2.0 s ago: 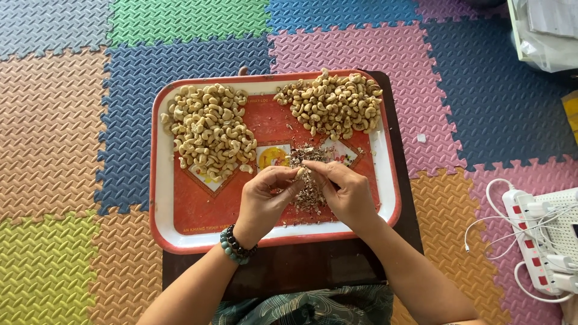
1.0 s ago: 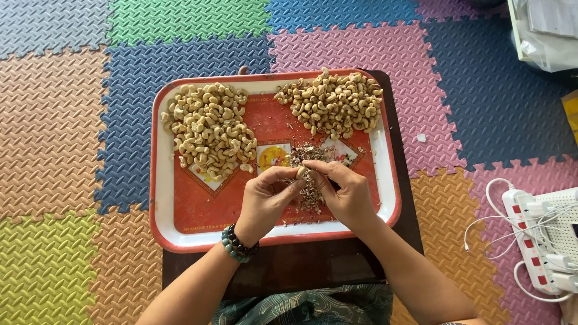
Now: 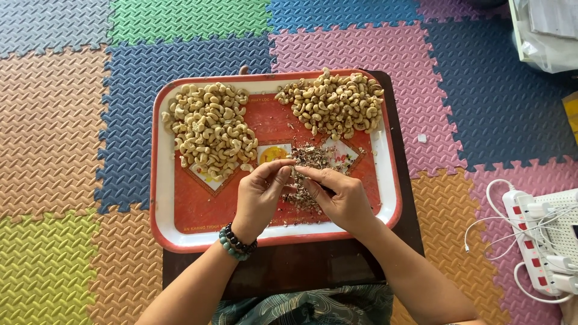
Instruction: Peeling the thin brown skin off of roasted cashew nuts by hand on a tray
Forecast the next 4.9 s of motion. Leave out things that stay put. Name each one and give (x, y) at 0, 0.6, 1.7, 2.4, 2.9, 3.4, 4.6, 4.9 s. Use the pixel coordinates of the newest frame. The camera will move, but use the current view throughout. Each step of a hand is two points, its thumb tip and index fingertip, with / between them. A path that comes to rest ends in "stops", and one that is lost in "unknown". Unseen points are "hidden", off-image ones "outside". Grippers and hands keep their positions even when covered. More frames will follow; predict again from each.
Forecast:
left hand: (285, 168)/(293, 162) (287, 171)/(293, 165) (287, 170)/(298, 163) (287, 171)/(299, 167) (287, 168)/(299, 163) (284, 168)/(290, 162) (292, 176)/(292, 162) (295, 177)/(292, 161)

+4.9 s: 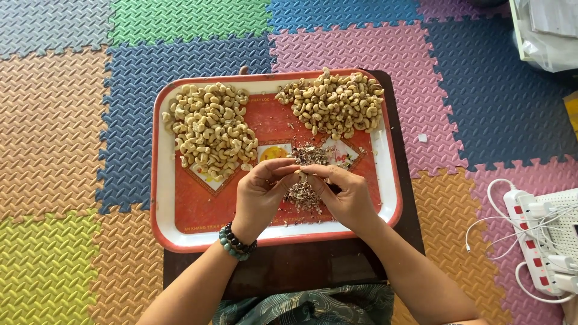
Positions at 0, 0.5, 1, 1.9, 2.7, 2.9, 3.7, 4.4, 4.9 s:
small black-handled knife: (332, 187) (331, 187) (330, 187) (333, 186) (329, 189) (326, 191) (328, 190) (329, 195) (359, 148)
left hand: (295, 177)/(292, 160) (293, 178)/(289, 159) (294, 179)/(288, 156) (296, 179)/(285, 153) (297, 179)/(285, 155) (295, 173)/(293, 159) (292, 169)/(295, 162) (292, 171)/(297, 167) (243, 140)/(232, 129)
right hand: (305, 175)/(299, 167) (308, 177)/(300, 169) (304, 176)/(299, 169) (307, 174)/(301, 167) (306, 177)/(298, 169) (302, 181)/(294, 170) (304, 181)/(297, 170) (309, 182)/(301, 176) (345, 149)/(353, 116)

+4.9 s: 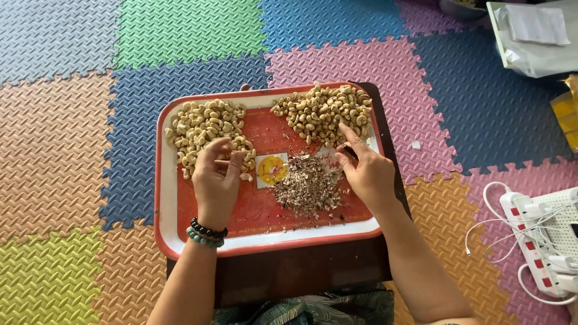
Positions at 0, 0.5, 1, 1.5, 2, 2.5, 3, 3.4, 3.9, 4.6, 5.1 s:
small black-handled knife: (350, 153) (341, 152) (325, 181) (326, 192) (326, 194) (326, 193) (331, 187) (324, 191) (326, 192) (365, 150) (344, 160)
left hand: (239, 149)/(229, 139) (271, 166)/(272, 156) (293, 185)/(296, 171) (291, 185)/(290, 170) (292, 186)/(291, 173) (292, 186)/(293, 177) (287, 181)/(291, 174) (294, 184)/(294, 172) (295, 186)/(295, 171) (250, 158)/(242, 137) (286, 181)/(287, 163)
right hand: (336, 154)/(342, 123) (332, 159)/(331, 127) (298, 188)/(302, 149) (299, 188)/(293, 173) (303, 190)/(292, 180) (305, 188)/(295, 181) (313, 182)/(305, 169) (301, 186)/(296, 173) (302, 187)/(296, 176) (354, 144)/(358, 118) (330, 154)/(328, 135)

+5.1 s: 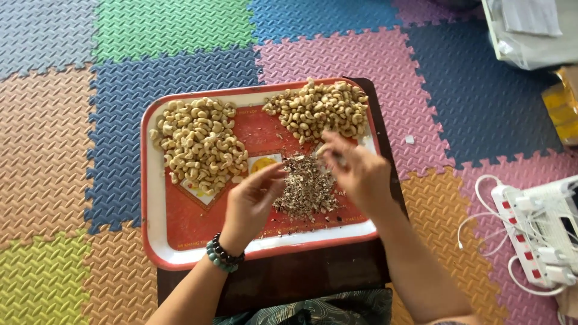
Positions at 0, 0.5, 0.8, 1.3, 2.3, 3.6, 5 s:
small black-handled knife: (340, 160) (326, 189) (319, 196) stops
cashew nut: (322, 150) (284, 178) stops
right hand: (326, 153)/(324, 134) (306, 182)/(296, 166) (296, 188)/(287, 173) (298, 186)/(287, 177) (298, 185)/(289, 176) (299, 186)/(292, 177) (297, 187)/(287, 176)

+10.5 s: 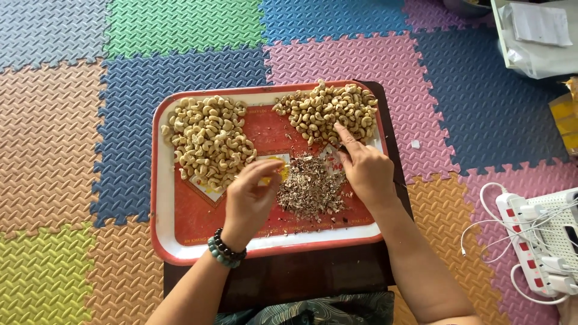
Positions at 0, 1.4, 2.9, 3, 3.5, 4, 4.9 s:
small black-handled knife: (345, 152) (326, 199) (333, 195) (330, 198) (329, 199) (341, 154) (331, 182)
left hand: (278, 178)/(281, 162) (295, 189)/(288, 166) (297, 192)/(286, 162) (296, 189)/(283, 162) (298, 188)/(286, 165) (247, 166)/(246, 144) (303, 190)/(306, 176)
right hand: (343, 153)/(340, 124) (306, 191)/(297, 175) (311, 186)/(301, 173) (309, 189)/(300, 177) (308, 190)/(298, 180) (337, 153)/(332, 128) (309, 186)/(315, 149)

